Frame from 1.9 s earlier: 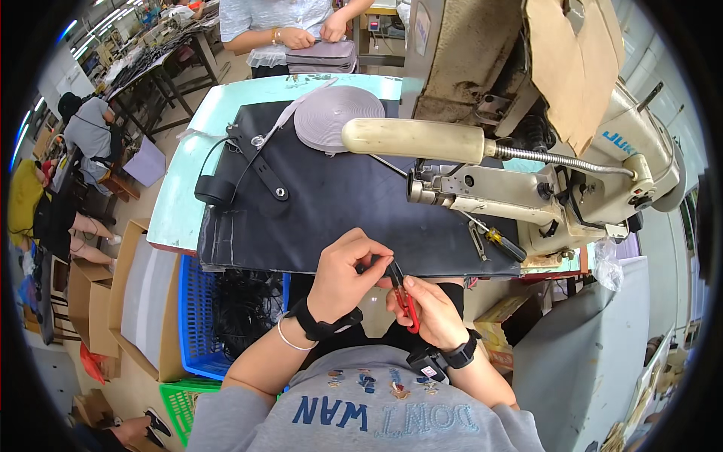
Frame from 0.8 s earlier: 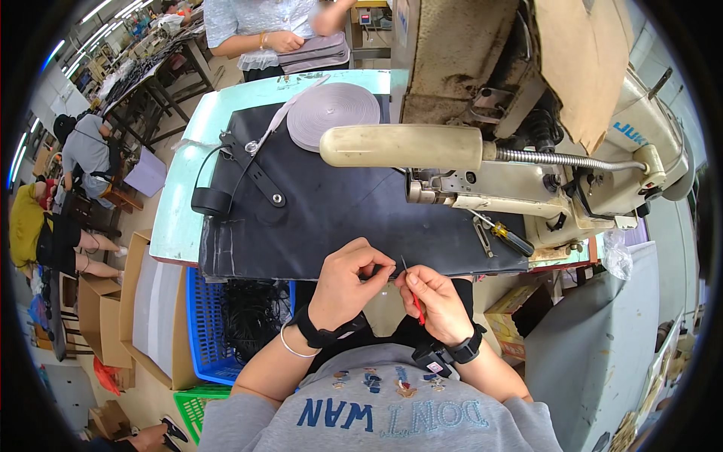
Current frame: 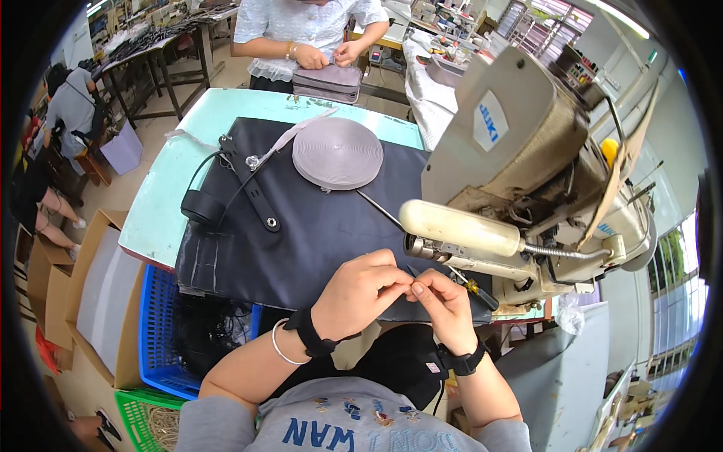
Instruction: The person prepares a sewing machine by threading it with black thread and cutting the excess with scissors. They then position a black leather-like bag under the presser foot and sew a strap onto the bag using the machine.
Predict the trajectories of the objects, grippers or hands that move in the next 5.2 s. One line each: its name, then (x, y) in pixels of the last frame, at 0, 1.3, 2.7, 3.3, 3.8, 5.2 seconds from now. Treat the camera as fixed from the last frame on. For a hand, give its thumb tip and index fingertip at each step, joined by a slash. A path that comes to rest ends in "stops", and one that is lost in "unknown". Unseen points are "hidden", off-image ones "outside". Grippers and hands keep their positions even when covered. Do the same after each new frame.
red thread snips: (423, 280) (435, 296) stops
left hand: (404, 288)/(406, 282) (409, 243)/(410, 238) (426, 239)/(421, 233) (422, 239)/(422, 232) (422, 239)/(421, 233) (394, 223)/(395, 212)
right hand: (413, 287)/(410, 293) (465, 257)/(462, 265) (486, 266)/(486, 265) (479, 266)/(481, 268) (478, 267)/(482, 264) (417, 241)/(424, 235)

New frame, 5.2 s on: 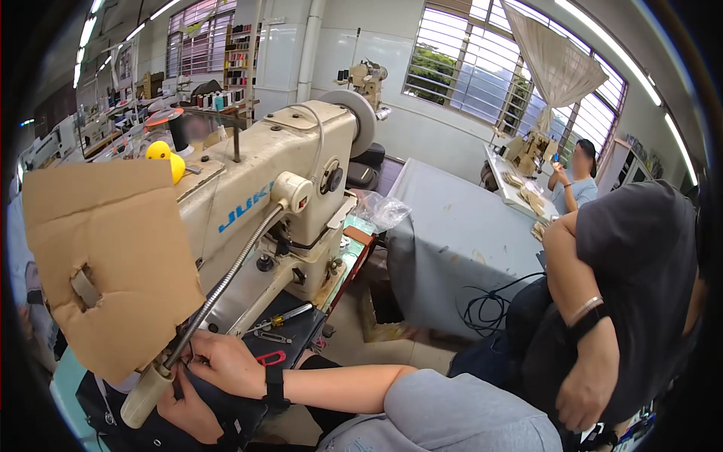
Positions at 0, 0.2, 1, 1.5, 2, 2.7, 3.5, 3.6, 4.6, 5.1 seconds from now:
sewing machine handwheel: (351, 122) (351, 122) (351, 122) (351, 122) (351, 122) (351, 122) (354, 107) (355, 106) (344, 115) (353, 110)
left hand: (177, 368)/(170, 361) (171, 368)/(164, 360) (193, 369)/(184, 364) (194, 374)/(182, 367) (203, 391)/(191, 384) (228, 427)/(224, 415) (198, 409)/(203, 398) (200, 404)/(205, 394) (212, 394)/(216, 394) (216, 396)/(217, 392)
right hand: (193, 365)/(193, 355) (186, 365)/(187, 356) (204, 354)/(207, 353) (211, 359)/(214, 357) (295, 432)/(295, 430) (391, 127)/(389, 136) (350, 88)/(357, 93) (353, 88)/(358, 92) (365, 123)/(361, 136) (373, 128)/(365, 127)

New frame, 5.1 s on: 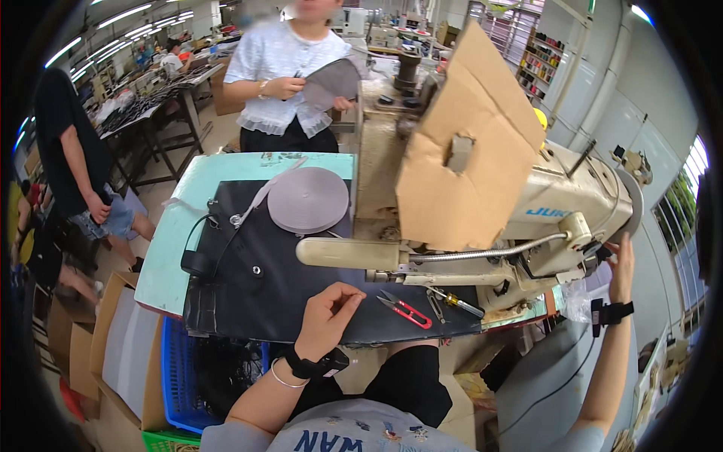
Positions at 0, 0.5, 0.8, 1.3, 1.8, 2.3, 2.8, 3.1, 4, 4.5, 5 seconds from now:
left hand: (358, 298)/(360, 297) (356, 300)/(359, 298) (361, 306)/(366, 302) (388, 367)/(396, 365) (389, 373)/(400, 369) (359, 325)/(369, 312) (369, 362)/(382, 353) (331, 340)/(325, 316) (364, 305)/(363, 300) (331, 289)/(325, 273) (380, 323)/(383, 299)
right hand: (629, 233)/(624, 227) (625, 236)/(624, 227) (640, 207)/(637, 205) (637, 237)/(639, 231) (388, 276)/(396, 271) (372, 363)/(370, 361) (392, 322)/(384, 311) (404, 307)/(396, 306) (395, 341)/(392, 336) (387, 339)/(382, 334) (431, 323)/(433, 313)

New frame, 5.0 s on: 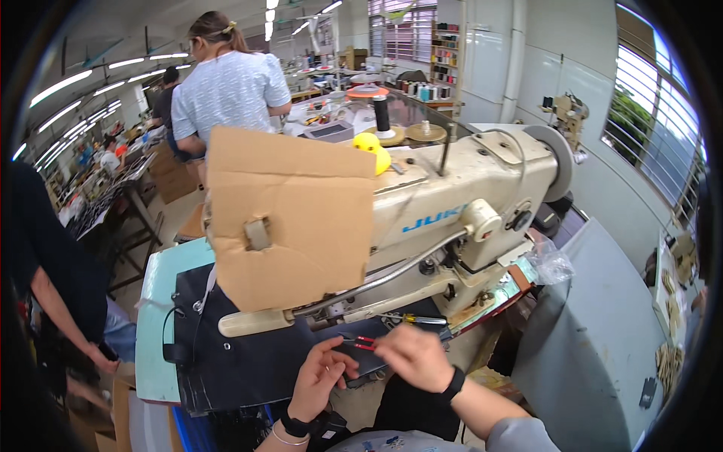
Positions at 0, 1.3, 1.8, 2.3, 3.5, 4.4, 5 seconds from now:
left hand: (339, 364)/(337, 341) (351, 381)/(353, 374) (296, 364)/(289, 355) (286, 327)/(295, 326) (294, 366)/(302, 365) (258, 330)/(263, 328) (233, 337)/(207, 319)
right hand: (385, 350)/(382, 341) (426, 327)/(432, 305) (351, 361)/(346, 350) (353, 365)/(350, 356) (337, 338)/(341, 333) (335, 338)/(338, 332) (344, 372)/(334, 353)

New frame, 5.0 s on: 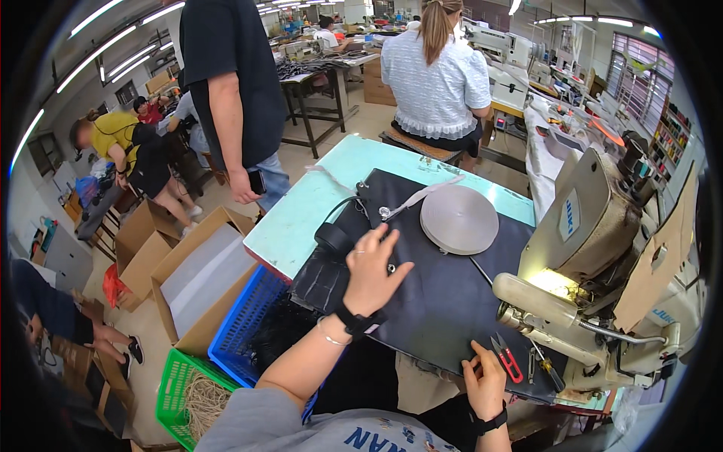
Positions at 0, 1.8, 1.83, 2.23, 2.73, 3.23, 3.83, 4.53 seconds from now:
black leather bag with strap: (343, 231) (357, 243) (357, 242) (367, 287) (437, 328) (443, 327) (440, 329) (437, 324)
left hand: (405, 265)/(392, 232) (333, 322)/(318, 274) (333, 322)/(318, 274) (358, 328)/(354, 269) (434, 359)/(449, 297) (445, 343)/(450, 330) (443, 350)/(449, 333) (441, 340)/(442, 333)
right hand: (466, 366)/(474, 344) (356, 251)/(366, 238) (356, 251)/(366, 239) (411, 260)/(412, 241) (447, 338)/(461, 331) (448, 351)/(457, 335) (450, 350)/(458, 341) (447, 350)/(453, 344)

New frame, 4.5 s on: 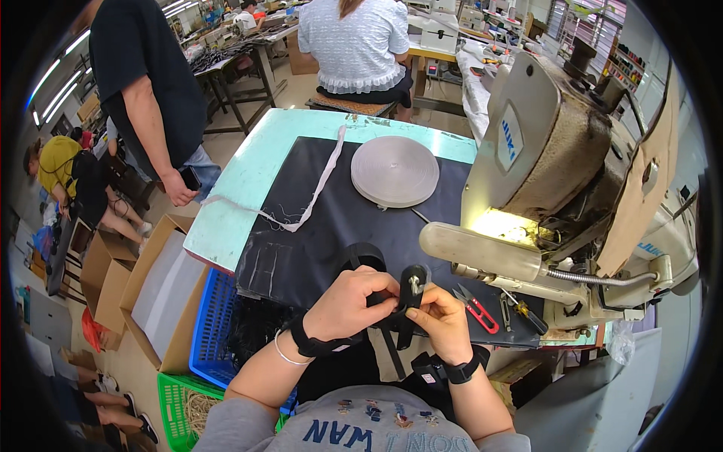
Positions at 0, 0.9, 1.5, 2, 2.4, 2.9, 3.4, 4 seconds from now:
black leather bag with strap: (385, 289) (386, 291) (387, 291) (387, 295) (390, 296) (391, 297) (394, 299) (374, 278)
left hand: (395, 305)/(395, 298) (395, 293)/(394, 287) (397, 300)/(397, 281) (393, 292)/(397, 282) (397, 298)/(405, 278) (395, 300)/(394, 295) (394, 290)/(390, 279) (382, 306)/(381, 288)
right hand: (406, 313)/(411, 307) (404, 304)/(408, 291) (412, 294)/(410, 282) (400, 299)/(405, 286) (401, 298)/(407, 287) (404, 305)/(414, 300) (412, 300)/(423, 298) (375, 323)/(385, 292)

